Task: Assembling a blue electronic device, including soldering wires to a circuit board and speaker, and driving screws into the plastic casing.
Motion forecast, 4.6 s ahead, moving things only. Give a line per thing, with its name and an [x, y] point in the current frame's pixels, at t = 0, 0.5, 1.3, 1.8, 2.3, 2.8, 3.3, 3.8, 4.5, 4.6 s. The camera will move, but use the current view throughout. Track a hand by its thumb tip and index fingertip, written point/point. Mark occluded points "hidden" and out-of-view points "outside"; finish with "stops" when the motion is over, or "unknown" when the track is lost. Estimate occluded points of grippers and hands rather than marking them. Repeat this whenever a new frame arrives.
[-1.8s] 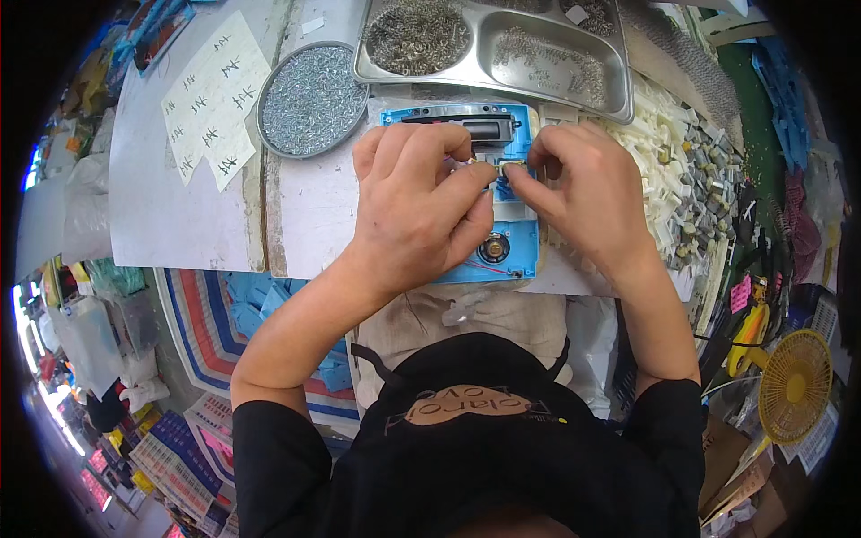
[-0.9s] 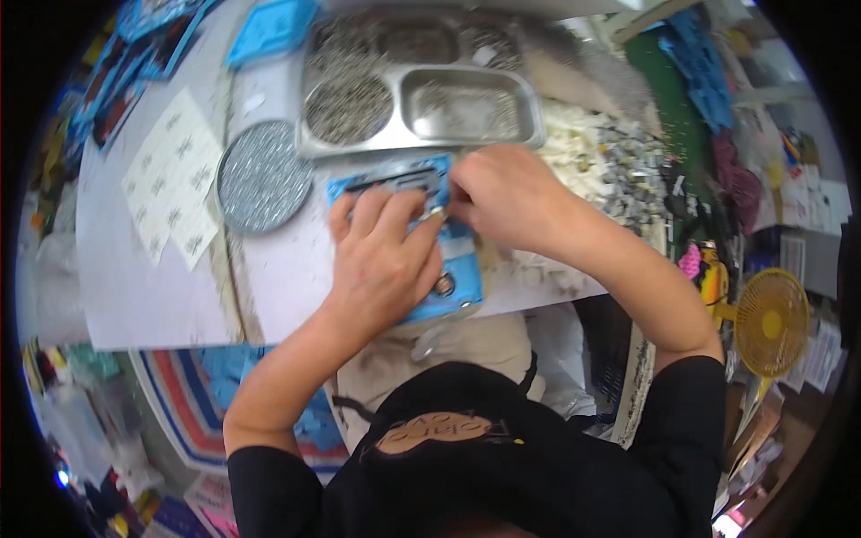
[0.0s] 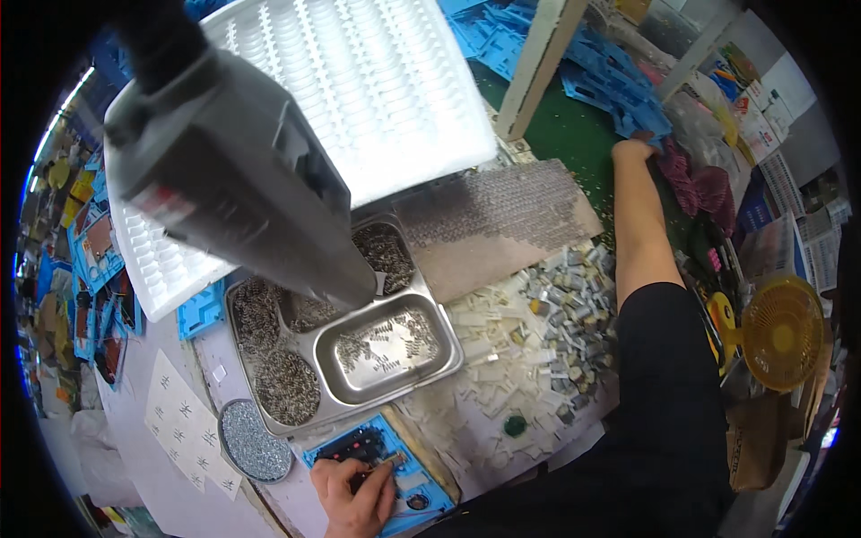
blue plastic back cover: [643, 124] [627, 113] outside [246, 508] [351, 495] [366, 505] [367, 496] [357, 495] stops
left hand: [385, 481]/[388, 468] [384, 463]/[380, 455] [394, 510]/[362, 483] [264, 507]/[247, 478] [350, 487]/[304, 444] [358, 489]/[311, 460] [365, 487]/[321, 459] [328, 489]/[301, 456] [321, 470]/[315, 470] [321, 470]/[314, 471]
right hand: [620, 146]/[632, 129] [624, 100]/[631, 88] [356, 536]/[322, 534] [404, 440]/[408, 424] [431, 474]/[420, 414] [434, 483]/[412, 447] [451, 486]/[402, 451] [454, 484]/[409, 454] [278, 417]/[274, 404] [283, 417]/[279, 406]

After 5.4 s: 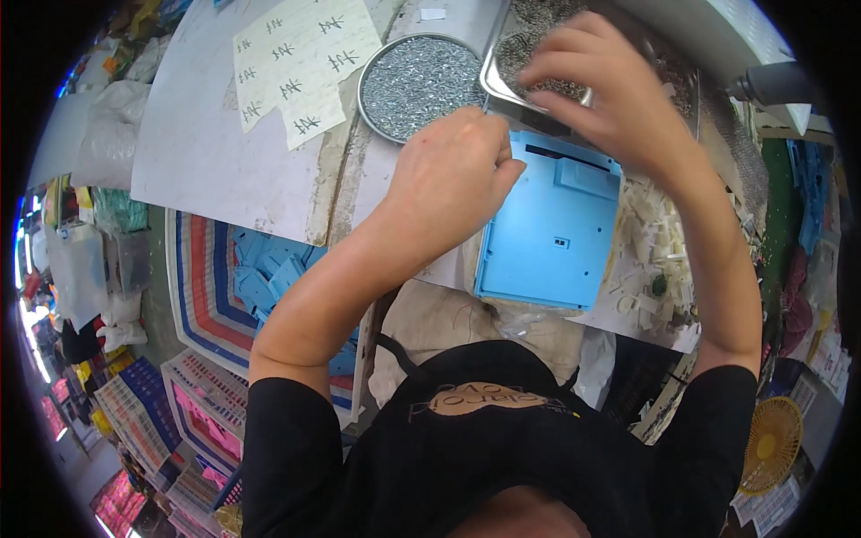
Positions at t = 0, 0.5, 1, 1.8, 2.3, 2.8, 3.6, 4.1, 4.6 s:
gray electric screwdriver: [778, 83] [778, 83] [778, 83] [778, 83] hidden hidden hidden hidden [744, 146]
left hand: [513, 164]/[492, 158] [413, 111]/[403, 112] [532, 201]/[530, 191] [577, 254]/[573, 259] [595, 262]/[589, 264] [611, 260]/[604, 264] [558, 280]/[574, 269] [553, 252]/[549, 239] [548, 274]/[545, 266]
right hand: [543, 98]/[534, 78] [448, 39]/[459, 27] [617, 228]/[628, 224] [588, 264]/[591, 253] [608, 268]/[607, 257] [616, 273]/[621, 257] [614, 244]/[614, 220] [735, 209]/[747, 182] unknown

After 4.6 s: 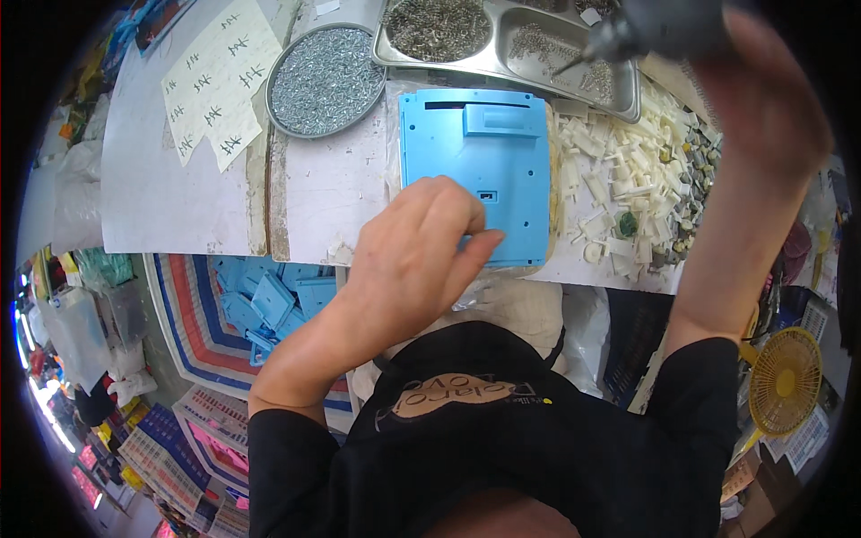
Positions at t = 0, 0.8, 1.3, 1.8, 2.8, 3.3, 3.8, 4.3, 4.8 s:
gray electric screwdriver: [666, 27] [734, 239] [742, 280] [717, 334] [747, 256] [760, 136] [688, 51] [726, 179] [694, 99]
left hand: [480, 234]/[471, 226] [502, 240]/[507, 203] [317, 73]/[313, 69] [307, 72]/[304, 65] [473, 224]/[469, 216] [469, 231]/[465, 227] [472, 233]/[471, 226] [447, 224]/[451, 206] [394, 194]/[388, 188]

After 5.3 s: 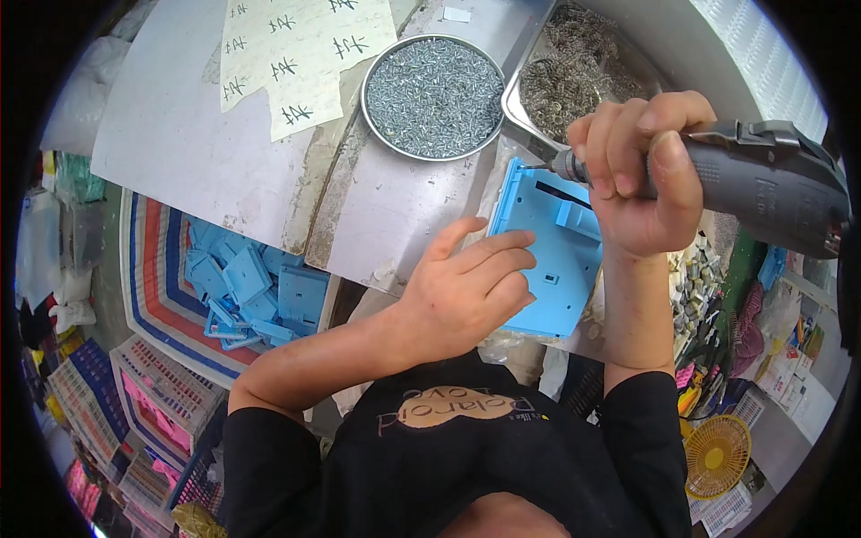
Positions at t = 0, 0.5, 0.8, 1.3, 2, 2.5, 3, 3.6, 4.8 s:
blue plastic back cover: [549, 249] [549, 249] [549, 249] [549, 249] [549, 249] [549, 249] [549, 249] [549, 249] [540, 268]
gray electric screwdriver: [727, 175] [734, 201] [698, 219] [729, 351] [665, 387] [664, 404] [663, 446] [575, 493] [735, 403]
left hand: [522, 297]/[509, 292] [521, 293]/[509, 291] [525, 290]/[514, 288] [502, 271]/[508, 263] [435, 95]/[429, 90] [463, 270]/[473, 254] [472, 313]/[490, 300] [475, 320]/[526, 265] [571, 225]/[584, 197]
right hand: [669, 146]/[645, 124] [612, 155]/[619, 161] [565, 177]/[586, 173] [701, 396]/[691, 329] [556, 367]/[569, 313] [563, 387]/[570, 337] [609, 472]/[606, 396] [468, 399]/[491, 392] [709, 379]/[714, 346]

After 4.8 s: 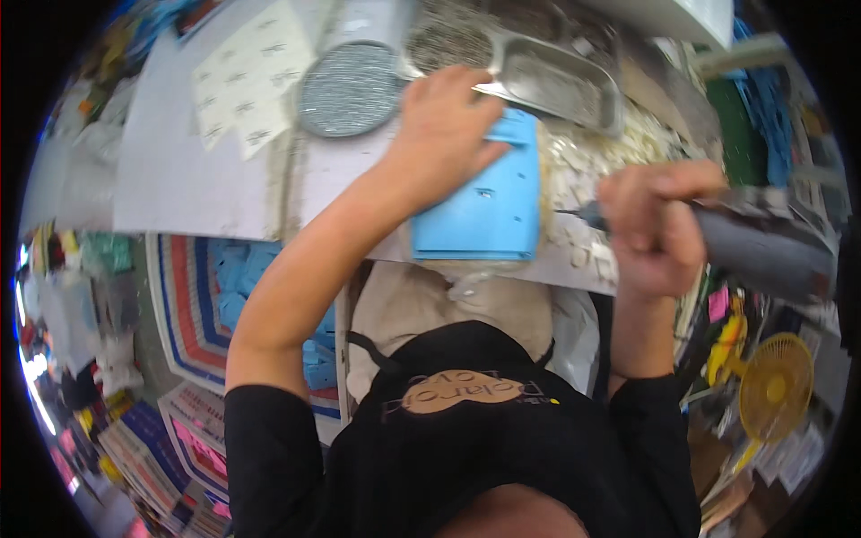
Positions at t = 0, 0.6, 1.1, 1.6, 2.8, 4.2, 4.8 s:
blue plastic back cover: [479, 191] [258, 345] hidden hidden hidden hidden hidden
blue casing with circuit board and speaker: [474, 253] [259, 347] hidden hidden hidden hidden hidden
gray electric screwdriver: [733, 239] [765, 180] [754, 160] outside stops
blue casing with circuit board and loose wires: hidden outside outside outside [478, 178] stops
left hand: [500, 147]/[498, 116] [263, 320]/[259, 341] outside outside [425, 263]/[439, 250] [400, 257]/[396, 256] [414, 311]/[424, 289]
right hand: [679, 218]/[665, 178] [728, 142]/[716, 117] [712, 132]/[716, 77] [571, 171]/[662, 80] [520, 188]/[547, 205] [439, 278]/[442, 238] [436, 270]/[441, 248]

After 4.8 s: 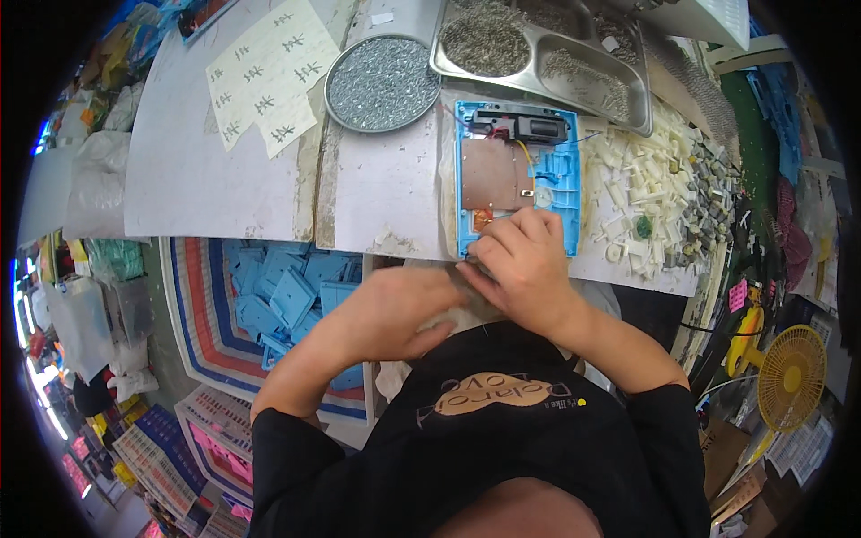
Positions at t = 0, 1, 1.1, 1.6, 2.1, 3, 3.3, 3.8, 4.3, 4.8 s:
empty white foam tray: hidden hidden hidden outside hidden hidden [189, 101] [183, 175] [208, 141] [208, 141]
left hand: [451, 315]/[461, 292] [454, 268]/[461, 254] [451, 269]/[457, 256] [448, 270]/[456, 257] [433, 252]/[436, 242] [417, 213]/[418, 201] [438, 228]/[440, 212] [436, 248]/[437, 226] [449, 262]/[452, 249] [424, 256]/[420, 244]
right hand: [471, 272]/[476, 250] [549, 235]/[553, 215] [628, 162]/[633, 150] unknown

